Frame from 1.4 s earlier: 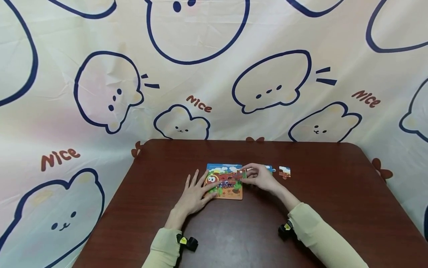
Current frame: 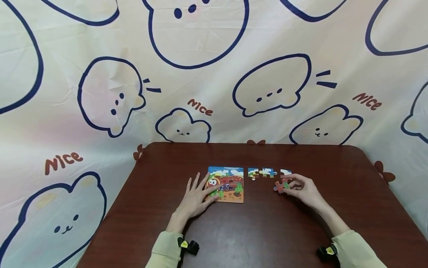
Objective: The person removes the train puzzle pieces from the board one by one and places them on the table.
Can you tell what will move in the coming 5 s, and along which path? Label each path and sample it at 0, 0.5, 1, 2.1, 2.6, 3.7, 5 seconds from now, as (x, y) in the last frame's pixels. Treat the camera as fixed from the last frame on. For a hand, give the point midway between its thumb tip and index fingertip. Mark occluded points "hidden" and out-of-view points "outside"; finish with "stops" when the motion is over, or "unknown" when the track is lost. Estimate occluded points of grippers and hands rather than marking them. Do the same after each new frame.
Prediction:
red puzzle piece with purple train car: (226, 184) (226, 184) (226, 184) (226, 184) (227, 185) (227, 183) (242, 180)
right hand: (279, 184) (284, 189) (282, 185) (228, 184) (225, 185) (225, 182) (242, 179)

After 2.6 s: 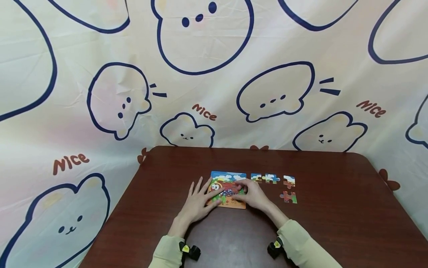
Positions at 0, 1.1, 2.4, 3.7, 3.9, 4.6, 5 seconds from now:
red puzzle piece with purple train car: (229, 189) (229, 188) (245, 185) (271, 195) stops
right hand: (228, 190) (228, 187) (245, 184) (270, 195) (267, 190) (220, 188) (217, 188)

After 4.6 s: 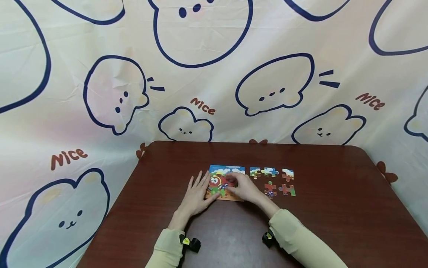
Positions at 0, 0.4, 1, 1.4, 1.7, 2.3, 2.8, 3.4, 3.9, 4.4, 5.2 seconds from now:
puzzle piece with train face: (215, 181) (216, 181) (222, 181) (222, 181) (223, 180) (253, 182) (256, 186) stops
orange corner puzzle piece with cactus base: (238, 197) (238, 197) (238, 197) (238, 197) (238, 197) (238, 197) (238, 197) (238, 197) (238, 196) (239, 192) (286, 201)
right hand: (220, 182) (216, 182) (216, 183) (218, 182) (221, 181) (249, 181) (253, 186) (240, 192) (236, 195) (238, 191) (284, 203)

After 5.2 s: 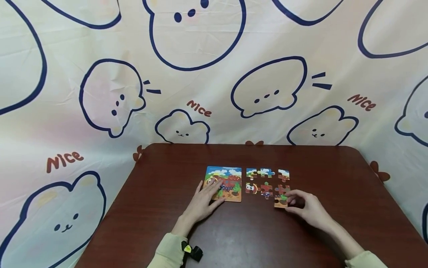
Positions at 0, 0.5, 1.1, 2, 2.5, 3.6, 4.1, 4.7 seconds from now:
orange corner puzzle piece with cactus base: (282, 201) (288, 208) stops
orange edge puzzle piece with green tab: (223, 197) (223, 197) (223, 197) (225, 194) (234, 194) (268, 207) hidden hidden
left hand: (220, 190) (213, 186) (214, 187) (214, 187) (214, 188) (214, 187) (208, 185) (208, 190)
right hand: (279, 203) (286, 210) (235, 188) (221, 194) (234, 194) (265, 206) (241, 189) (221, 188)

